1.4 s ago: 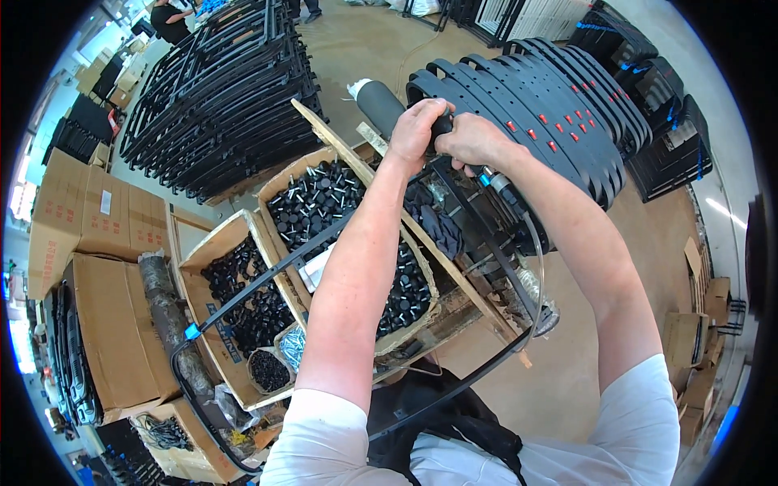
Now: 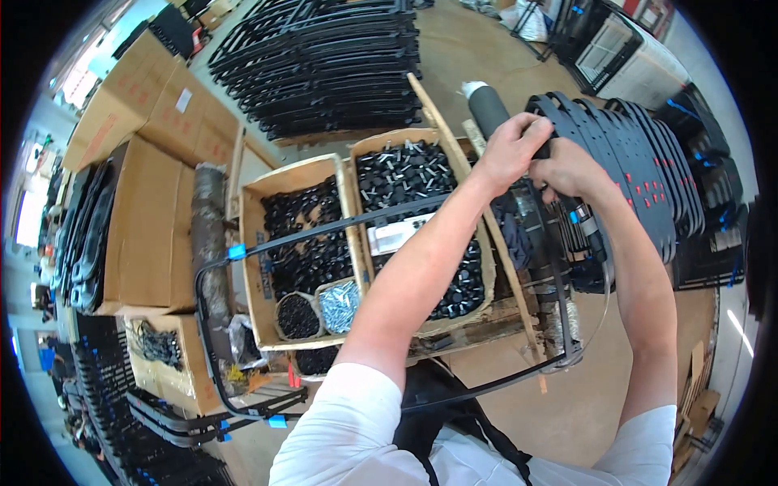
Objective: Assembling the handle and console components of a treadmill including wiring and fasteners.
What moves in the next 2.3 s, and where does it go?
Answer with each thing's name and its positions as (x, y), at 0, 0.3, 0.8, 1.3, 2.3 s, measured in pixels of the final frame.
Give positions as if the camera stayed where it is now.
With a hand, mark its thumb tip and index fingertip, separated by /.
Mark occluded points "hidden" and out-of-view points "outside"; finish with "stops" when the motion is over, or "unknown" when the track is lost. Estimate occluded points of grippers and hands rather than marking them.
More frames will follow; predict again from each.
black pneumatic screwdriver with air hose: (566, 194) (410, 220) (383, 216) (385, 219) (383, 226)
left hand: (545, 124)/(549, 134) (362, 156)/(385, 158) (337, 160)/(360, 161) (338, 169)/(360, 167) (341, 166)/(362, 169)
right hand: (534, 176)/(543, 187) (382, 206)/(402, 214) (358, 206)/(377, 214) (359, 211)/(380, 219) (358, 225)/(369, 222)

